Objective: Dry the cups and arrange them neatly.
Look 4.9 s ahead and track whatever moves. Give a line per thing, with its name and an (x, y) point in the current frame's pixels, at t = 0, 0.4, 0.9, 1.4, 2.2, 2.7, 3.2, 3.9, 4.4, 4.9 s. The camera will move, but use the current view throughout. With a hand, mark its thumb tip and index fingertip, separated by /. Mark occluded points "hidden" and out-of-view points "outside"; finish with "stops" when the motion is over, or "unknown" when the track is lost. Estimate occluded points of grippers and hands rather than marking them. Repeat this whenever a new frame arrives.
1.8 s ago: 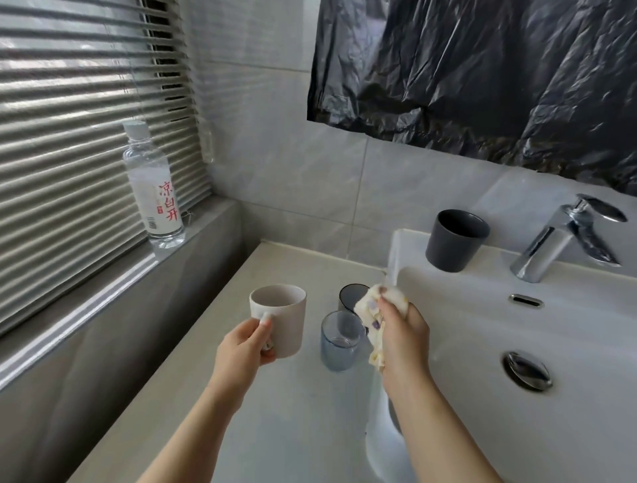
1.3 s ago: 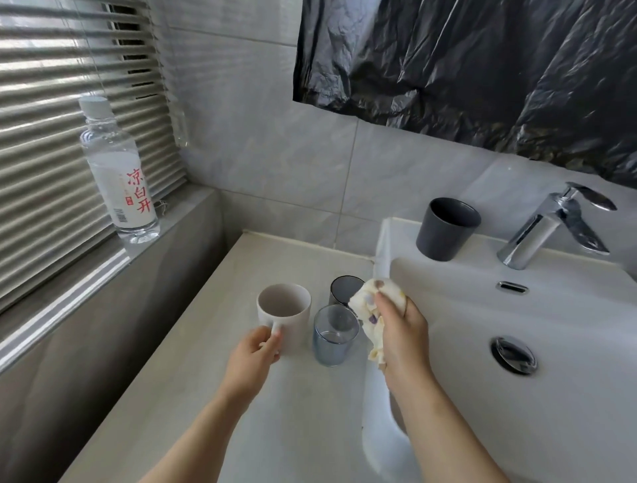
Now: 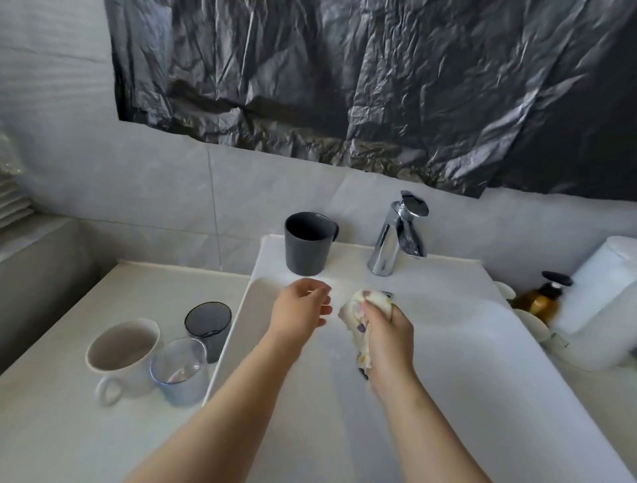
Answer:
dark gray mug: (309, 243) (308, 240) (309, 243) (351, 303) (342, 316) (348, 321) (365, 327) (345, 322) (346, 322) (316, 310)
cream spotted cloth: (359, 322) (377, 303) (379, 305) (406, 327) (399, 339) (389, 330) (389, 355) (369, 307) (372, 349) (357, 315)
left hand: (325, 289)/(330, 292) (324, 264)/(301, 258) (335, 252)/(303, 239) (359, 293)/(347, 300) (342, 291)/(348, 318) (353, 292)/(344, 306) (377, 304)/(351, 291) (358, 297)/(335, 293) (360, 302)/(333, 288) (320, 278)/(305, 285)
right hand: (361, 300)/(357, 306) (376, 285)/(374, 289) (379, 286)/(376, 294) (401, 309)/(401, 311) (401, 311)/(395, 308) (397, 299)/(380, 303) (392, 303)/(387, 295) (379, 316)/(360, 290) (368, 325)/(365, 321) (353, 314)/(356, 295)

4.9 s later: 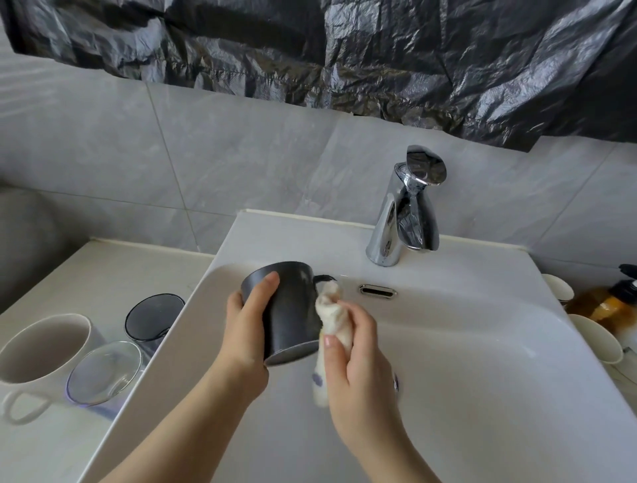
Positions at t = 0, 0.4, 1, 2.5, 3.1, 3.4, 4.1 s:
dark gray mug: (284, 313) (289, 314) (318, 335) (313, 325) (343, 325) (367, 347) (357, 340)
cream spotted cloth: (329, 329) (335, 343) (368, 334) (346, 359) (384, 342) (401, 317) (394, 334)
left hand: (286, 272)/(275, 278) (296, 280)/(272, 276) (326, 316)/(306, 284) (317, 292)/(311, 299) (350, 291)/(339, 290) (359, 288)/(359, 303) (359, 281)/(357, 291)
right hand: (325, 326)/(329, 301) (336, 319)/(321, 315) (381, 300)/(359, 325) (344, 318)/(334, 288) (375, 297)/(390, 269) (393, 294)/(381, 313) (383, 292)/(361, 287)

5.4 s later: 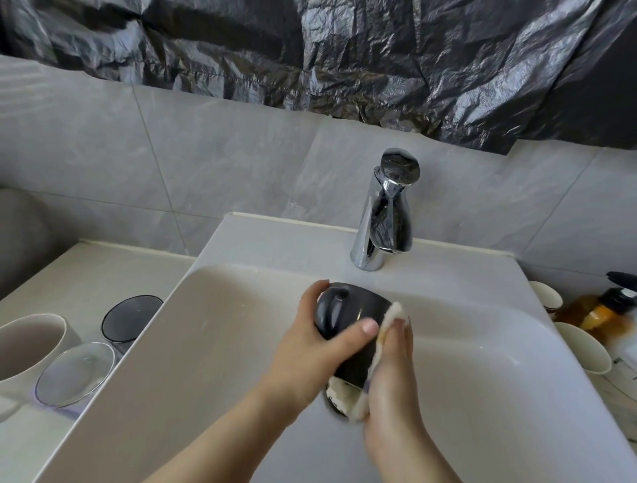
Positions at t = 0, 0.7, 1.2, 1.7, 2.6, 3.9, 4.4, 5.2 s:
dark gray mug: (350, 334) (354, 333) (349, 331) (347, 333) (350, 339) (333, 331) (335, 333) (333, 345)
cream spotted cloth: (370, 368) hidden hidden (383, 349) (389, 356) (373, 349) (378, 354) (370, 362)
left hand: (373, 320)/(344, 284) (318, 286)/(333, 285) (317, 289)/(335, 293) (314, 281)/(304, 273) (337, 274)/(344, 300) (327, 286)/(328, 286) (326, 282)/(352, 291) (347, 317)/(319, 289)

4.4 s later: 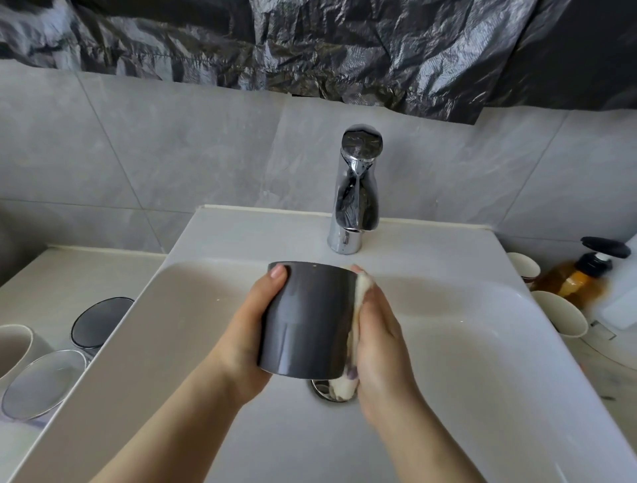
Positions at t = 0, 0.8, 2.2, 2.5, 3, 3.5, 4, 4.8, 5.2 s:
dark gray mug: (308, 320) (305, 332) (317, 314) (310, 327) (306, 313) (304, 363) (311, 325) (286, 312) (295, 321)
cream spotted cloth: (354, 337) (349, 345) (345, 366) (352, 305) (344, 359) (352, 342) (352, 351) (347, 343) (334, 354)
left hand: (294, 269)/(323, 275) (315, 302)/(290, 276) (305, 297)/(303, 269) (304, 302)/(321, 298) (341, 302)/(298, 273) (323, 357)/(322, 335) (312, 300)/(314, 294) (276, 280)/(288, 285) (282, 280)/(304, 296)
right hand: (357, 277)/(338, 261) (350, 304)/(336, 304) (344, 280)/(327, 296) (353, 282)/(357, 249) (357, 299)/(341, 317) (334, 298)/(319, 338) (358, 280)/(332, 316) (341, 321)/(323, 320) (272, 380)/(269, 313)

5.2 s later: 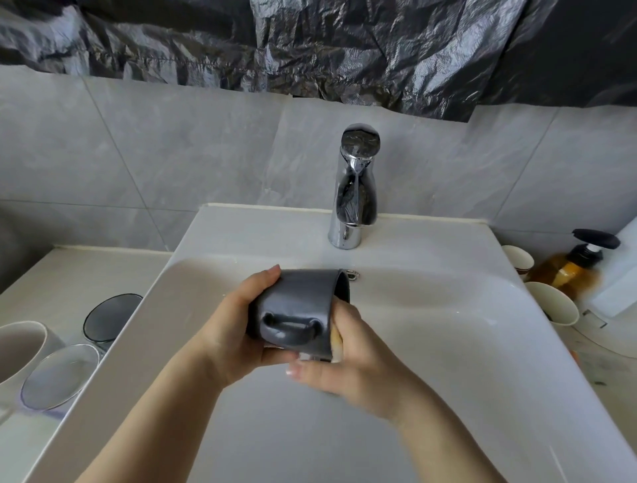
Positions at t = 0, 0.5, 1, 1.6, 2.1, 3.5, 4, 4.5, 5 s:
dark gray mug: (299, 313) (291, 302) (311, 321) (321, 321) (322, 316) (323, 326) (322, 323) (323, 320) (318, 319)
cream spotted cloth: (336, 342) (331, 324) (347, 376) (346, 382) (342, 376) (339, 386) (346, 381) (343, 378) (344, 370)
left hand: (286, 273)/(307, 289) (273, 264)/(289, 289) (301, 286)/(315, 286) (308, 287)/(313, 254) (315, 274)/(313, 256) (306, 274)/(311, 266) (318, 276)/(315, 261) (299, 266)/(310, 263) (307, 279)/(307, 267)
right hand: (279, 366)/(275, 304) (289, 362)/(286, 309) (322, 345)/(278, 301) (320, 324)/(292, 293) (309, 337)/(285, 304) (300, 349)/(285, 330) (311, 348)/(286, 318) (310, 357)/(281, 311) (319, 359)/(285, 309)

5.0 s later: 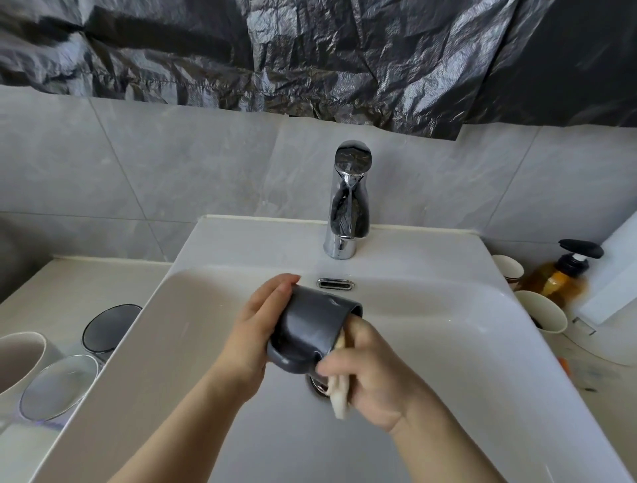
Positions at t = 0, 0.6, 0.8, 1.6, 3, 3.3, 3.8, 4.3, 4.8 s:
dark gray mug: (314, 329) (304, 332) (302, 330) (298, 331) outside outside outside outside outside
cream spotted cloth: (338, 378) (320, 349) (328, 349) (319, 291) outside outside outside outside outside
left hand: (303, 289)/(303, 278) (292, 285)/(302, 296) (286, 294)/(299, 309) (270, 292)/(271, 313) outside outside outside outside outside
right hand: (314, 368)/(282, 319) (271, 382)/(268, 329) (296, 360)/(321, 354) (311, 305)/(295, 278) outside outside outside outside outside

